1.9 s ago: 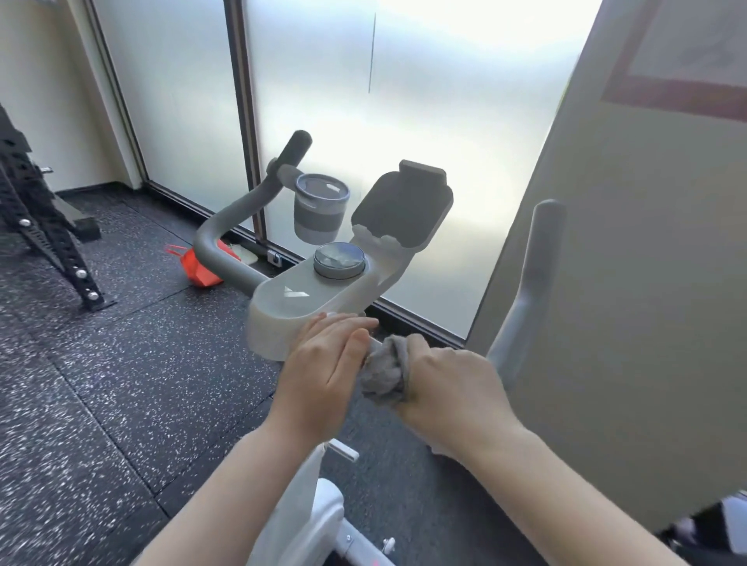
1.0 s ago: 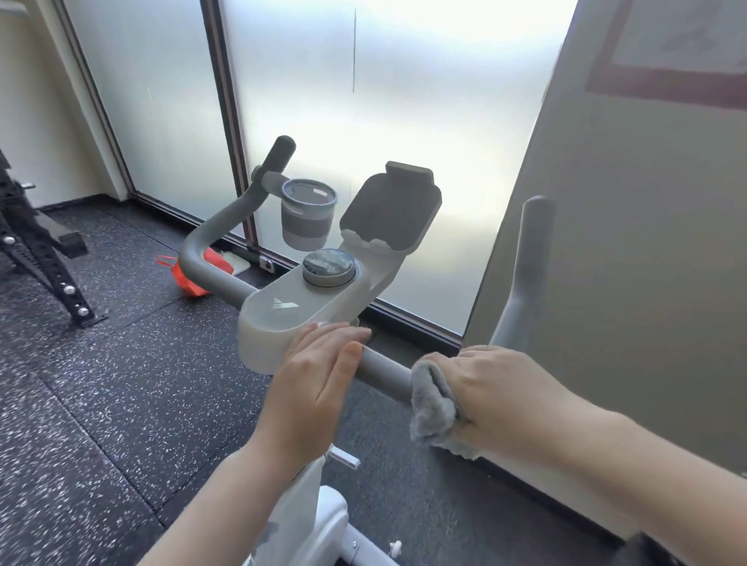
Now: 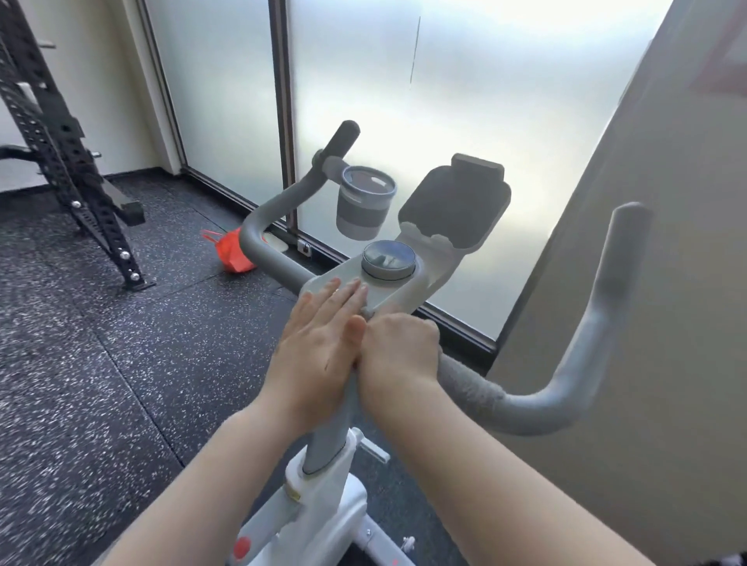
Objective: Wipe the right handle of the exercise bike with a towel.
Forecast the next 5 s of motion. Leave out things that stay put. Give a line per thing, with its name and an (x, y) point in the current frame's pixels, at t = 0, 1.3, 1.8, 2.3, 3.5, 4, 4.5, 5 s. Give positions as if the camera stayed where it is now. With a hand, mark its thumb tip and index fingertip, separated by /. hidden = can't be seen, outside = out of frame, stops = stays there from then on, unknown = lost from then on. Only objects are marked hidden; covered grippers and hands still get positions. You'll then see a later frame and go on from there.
gray towel: (465, 385) (518, 422) (605, 357) (580, 356) (597, 364) (594, 299) (588, 257) (597, 238)
left hand: (357, 311)/(366, 282) (504, 358)/(492, 394) (542, 317)/(532, 341) (554, 332)/(532, 373) (539, 346)/(521, 386) (579, 327)/(559, 371) (598, 345)/(574, 371) (601, 345)/(556, 380)
right hand: (379, 324)/(385, 305) (505, 427)/(503, 384) (564, 360)/(584, 313) (629, 308)/(604, 330) (635, 337)/(613, 338) (602, 271)/(589, 279) (583, 246)/(631, 191) (594, 194)/(618, 172)

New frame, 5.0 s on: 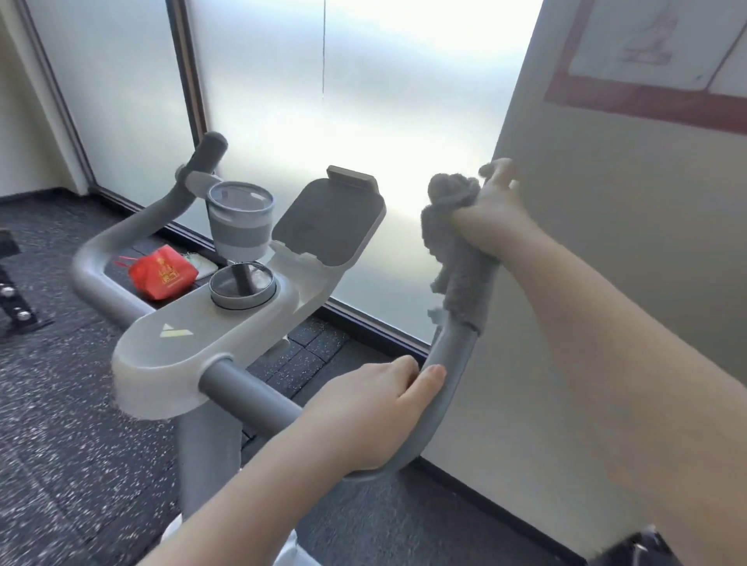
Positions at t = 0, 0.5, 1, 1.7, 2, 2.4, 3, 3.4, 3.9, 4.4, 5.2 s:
gray towel: (458, 247) (460, 276) (471, 281) (466, 264) (451, 257) (450, 237) (446, 272) (452, 244) (367, 420) (376, 422) (265, 409)
left hand: (443, 364)/(407, 406) (443, 361)/(404, 403) (441, 360)/(403, 402) (442, 363)/(404, 406) (443, 366)/(406, 407) (443, 361)/(405, 402) (440, 362)/(408, 410) (386, 351)/(411, 373) (314, 399)/(323, 409) (302, 405)/(337, 402) (184, 363)/(228, 325)
right hand: (446, 204)/(469, 181) (432, 233)/(434, 232) (439, 215)/(463, 227) (423, 206)/(429, 226) (469, 203)/(463, 219) (441, 184)/(444, 208) (489, 229)/(469, 234) (426, 282)/(422, 291) (344, 443)/(347, 461) (397, 378)/(395, 410) (308, 477)/(291, 430)

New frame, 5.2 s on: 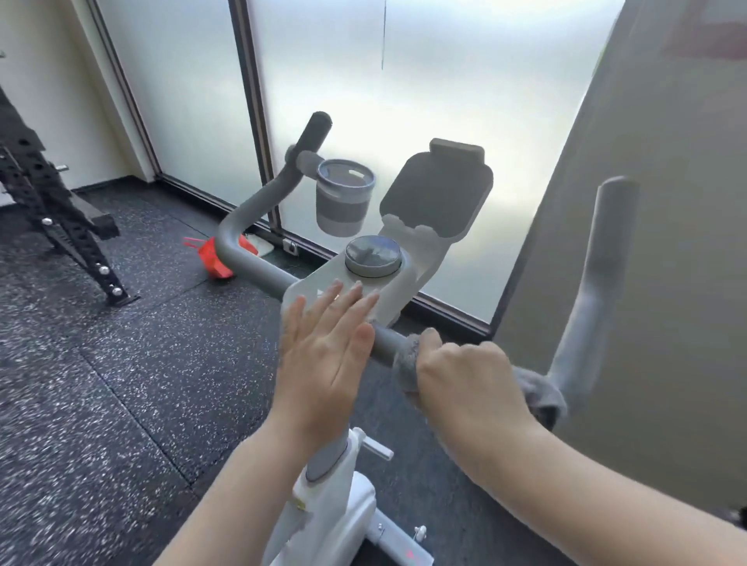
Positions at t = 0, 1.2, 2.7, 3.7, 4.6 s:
gray towel: (411, 365) (540, 431) (596, 292) (565, 208) (584, 197)
left hand: (365, 319)/(379, 289) (535, 362)/(533, 338) (545, 334)/(546, 320) (543, 330)/(547, 336) (549, 333)/(552, 344)
right hand: (454, 427)/(442, 384) (520, 392)/(505, 361) (563, 285)/(608, 276) (574, 184)/(576, 182) (613, 153)/(583, 179)

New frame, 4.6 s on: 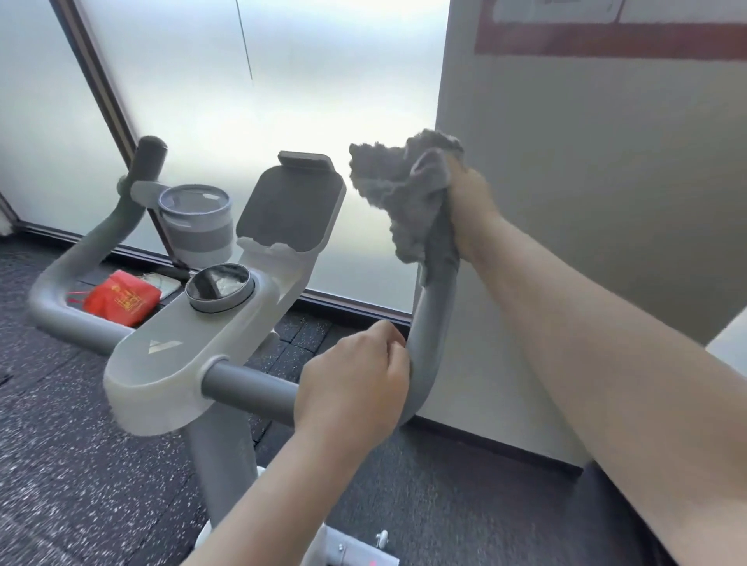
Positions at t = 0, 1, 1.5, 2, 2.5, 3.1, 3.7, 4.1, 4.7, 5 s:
gray towel: (414, 193) (417, 286) (416, 284) (416, 291) (406, 201) (429, 278) (353, 455) (388, 377) (349, 437) (383, 395)
left hand: (391, 332)/(402, 340) (392, 333)/(389, 355) (385, 336)/(391, 343) (373, 333)/(388, 329) (378, 330)/(391, 331) (369, 338)/(381, 345) (272, 358)/(274, 393) (253, 381)/(283, 368) (248, 378)/(278, 375) (248, 380)/(277, 373)
right hand: (424, 150)/(411, 176) (414, 287)/(427, 270) (412, 269)/(440, 257) (410, 276)/(428, 264) (436, 158)/(421, 173) (403, 312)/(424, 303) (374, 404)/(375, 421) (396, 354)/(389, 331) (337, 382)/(366, 403) (409, 413)/(394, 344)

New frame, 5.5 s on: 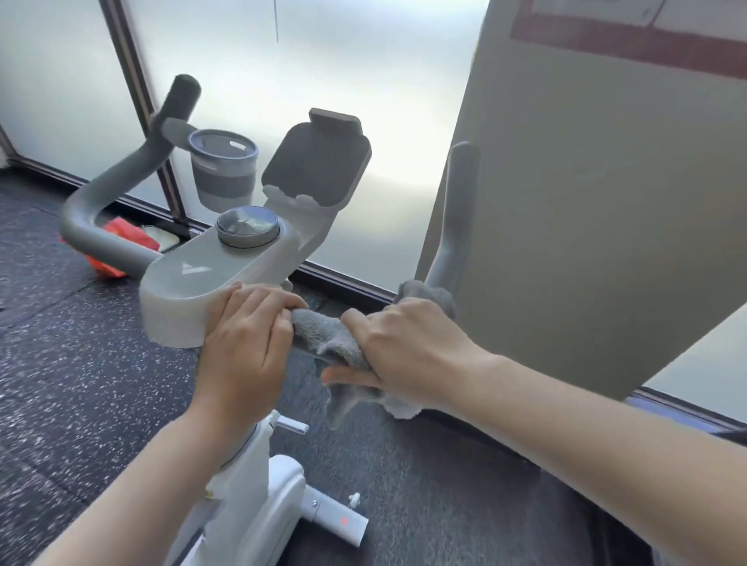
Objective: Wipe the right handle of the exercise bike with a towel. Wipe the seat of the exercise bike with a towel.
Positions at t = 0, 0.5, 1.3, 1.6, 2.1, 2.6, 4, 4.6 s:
gray towel: (348, 354) (343, 339) (425, 295) (394, 355) (356, 333) (346, 367) (391, 367) outside
left hand: (278, 308)/(301, 308) (239, 288)/(262, 257) (310, 294)/(324, 301) (288, 302)/(299, 306) (222, 299)/(253, 264) (312, 301)/(329, 287) (360, 364)/(363, 309) outside
right hand: (318, 381)/(368, 342) (263, 287)/(267, 258) (394, 294)/(397, 321) (387, 380)/(398, 332) (278, 305)/(288, 307) (347, 349)/(371, 339) (411, 373)/(377, 335) outside

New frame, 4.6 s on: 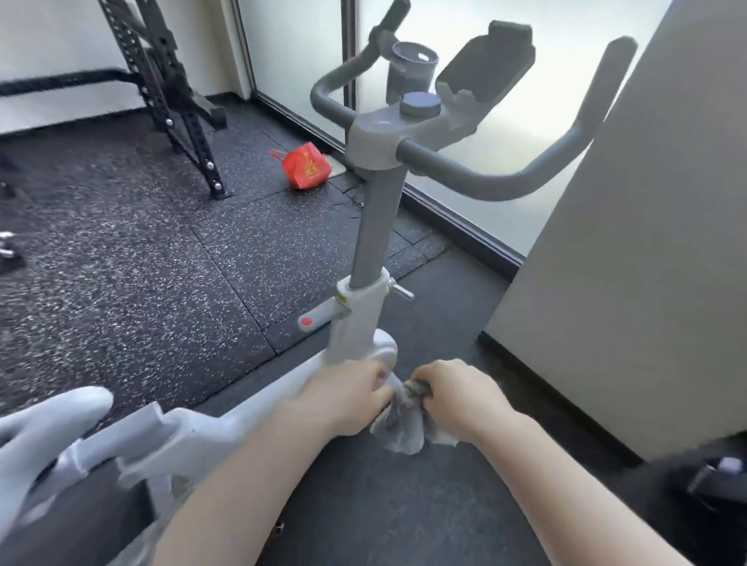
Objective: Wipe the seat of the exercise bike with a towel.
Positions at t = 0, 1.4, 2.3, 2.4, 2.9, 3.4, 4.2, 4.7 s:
gray towel: (406, 418) outside outside outside outside outside outside outside
left hand: (390, 382)/(385, 376) outside outside outside outside outside outside outside
right hand: (432, 395)/(422, 393) outside outside outside outside outside outside outside/(4, 523)

